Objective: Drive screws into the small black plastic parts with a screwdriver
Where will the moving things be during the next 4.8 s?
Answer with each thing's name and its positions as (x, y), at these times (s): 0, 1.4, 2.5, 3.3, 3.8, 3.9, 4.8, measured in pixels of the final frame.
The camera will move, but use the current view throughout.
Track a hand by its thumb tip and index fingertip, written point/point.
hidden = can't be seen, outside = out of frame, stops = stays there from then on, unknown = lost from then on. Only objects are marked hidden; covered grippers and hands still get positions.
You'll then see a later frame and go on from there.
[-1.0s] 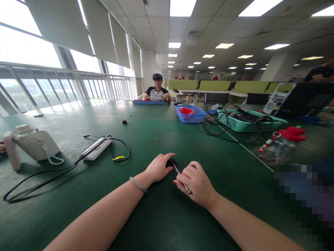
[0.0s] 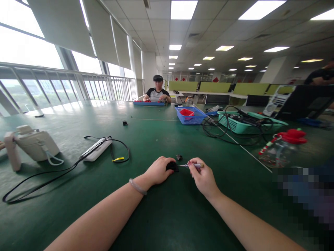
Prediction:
silver screwdriver: (193, 165) (190, 169) (189, 173) (194, 159) (192, 162) (193, 162) (203, 158)
black plastic block: (175, 168) (175, 168) (175, 169) (173, 168) (175, 169) (176, 168) (127, 177)
left hand: (173, 172)/(176, 162) (174, 173)/(175, 160) (175, 175)/(178, 162) (167, 163)/(172, 157) (182, 175)/(181, 157) (182, 175)/(181, 156) (129, 180)/(133, 172)
right hand: (189, 163)/(189, 167) (185, 168)/(185, 172) (186, 172)/(185, 174) (193, 159)/(191, 159) (191, 161)/(189, 162) (193, 159)/(191, 160) (205, 154)/(203, 157)

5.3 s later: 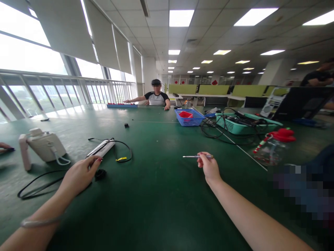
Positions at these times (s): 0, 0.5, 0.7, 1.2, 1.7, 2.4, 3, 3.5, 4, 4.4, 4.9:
silver screwdriver: (198, 156) (196, 157) (196, 157) (196, 157) (195, 157) (195, 158) (193, 159) (193, 160) (191, 160) (186, 175) (184, 177)
black plastic housing: hidden hidden hidden hidden (81, 183) (98, 174) (97, 172) (98, 173) (140, 169) (171, 164) (169, 165)
black plastic block: (100, 174) (100, 174) (100, 174) (100, 174) (100, 174) (103, 174) (103, 171) (104, 172) (145, 171) hidden hidden
left hand: (99, 159)/(100, 159) (99, 166)/(103, 165) (100, 168)/(105, 166) (104, 171)/(108, 166) (83, 190)/(90, 171) (103, 176)/(108, 169) (103, 174)/(107, 166) (103, 177)/(106, 166) (140, 174)/(144, 166) (171, 168)/(173, 158) (172, 170)/(174, 161)
right hand: (199, 153)/(198, 155) (197, 153)/(196, 155) (197, 154)/(196, 156) (196, 154)/(195, 156) (196, 154)/(195, 157) (196, 154)/(194, 157) (194, 155)/(193, 158) (194, 155)/(193, 159) (188, 161)/(186, 161) (183, 175)/(181, 176) (181, 178)/(180, 179)

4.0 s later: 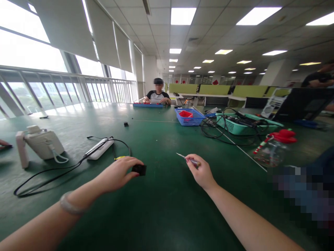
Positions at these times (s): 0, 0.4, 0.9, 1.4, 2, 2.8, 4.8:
silver screwdriver: (189, 160) (185, 175) (182, 177) (181, 182) (179, 184) (178, 184) (172, 172)
black plastic housing: (138, 169) (169, 164) stops
left hand: (138, 173)/(143, 165) (170, 168)/(172, 158) (170, 169)/(173, 160) stops
right hand: (187, 161)/(185, 161) (182, 175)/(179, 176) (180, 178)/(178, 179) (179, 183)/(175, 182) stops

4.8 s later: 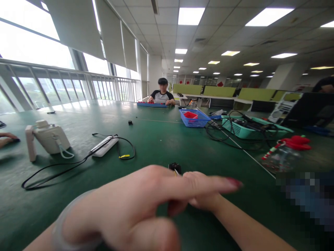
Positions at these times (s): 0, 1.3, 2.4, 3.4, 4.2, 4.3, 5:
silver screwdriver: (178, 174) (185, 186) stops

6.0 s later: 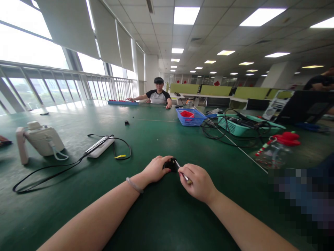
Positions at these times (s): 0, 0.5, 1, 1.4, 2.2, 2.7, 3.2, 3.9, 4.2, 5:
silver screwdriver: (183, 173) (190, 165) (183, 174) (191, 166) (183, 176) (190, 167) (198, 161) (196, 162) (196, 165) (199, 163)
black plastic housing: (169, 165) (169, 165) (168, 166) (168, 166) (169, 166) (169, 166) (170, 157) (172, 167) (169, 166) (126, 178)
black plastic block: hidden (174, 168) (173, 168) (174, 168) (175, 168) (174, 169) (172, 167) (174, 168) (171, 170) (164, 175)
small round black plastic piece: (174, 161) (182, 158) (182, 158) (182, 158) (182, 158) (182, 158) (182, 158) (180, 167) (176, 170) (167, 178)
left hand: (170, 170)/(174, 158) (171, 171)/(173, 162) (171, 172)/(173, 162) (171, 172)/(173, 163) (171, 173)/(174, 161) (171, 172)/(174, 161) (168, 161)/(171, 152) (176, 172)/(177, 159) (173, 169)/(174, 158) (164, 180)/(170, 176)
right hand: (182, 174)/(179, 173) (187, 162)/(185, 166) (181, 172)/(179, 175) (188, 163)/(187, 169) (179, 175)/(178, 178) (188, 165)/(186, 170) (196, 159)/(193, 162) (196, 159)/(194, 165) (197, 160)/(195, 167) (201, 158)/(198, 165)

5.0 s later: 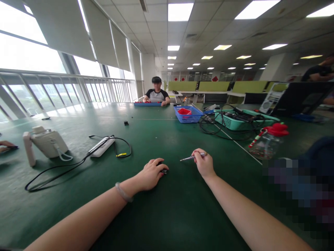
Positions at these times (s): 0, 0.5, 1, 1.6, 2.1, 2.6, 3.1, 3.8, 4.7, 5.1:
black plastic housing: (127, 174) (99, 183) (99, 183) (99, 183) (99, 183) (99, 183) (99, 183) (99, 174) (112, 164) (112, 165)
black plastic block: (162, 169) (109, 165) (109, 166) (109, 166) (109, 166) (109, 168) (110, 169) (108, 169) (117, 162) (117, 164)
small round black plastic piece: (165, 172) (133, 165) (103, 159) (104, 163) hidden hidden hidden hidden hidden hidden
left hand: (163, 173)/(168, 170) (106, 163)/(114, 159) (102, 161)/(105, 155) (103, 164)/(107, 162) (105, 167)/(112, 161) (107, 168)/(112, 162) (108, 171)/(114, 165) (99, 179)/(103, 168) (117, 166)/(114, 159) (117, 168)/(113, 161)
right hand: (195, 152)/(193, 158) (193, 152)/(191, 158) (193, 152)/(191, 158) (192, 153)/(190, 159) (191, 153)/(189, 159) (191, 153)/(189, 160) (191, 153)/(189, 160) (191, 154)/(189, 160) stops

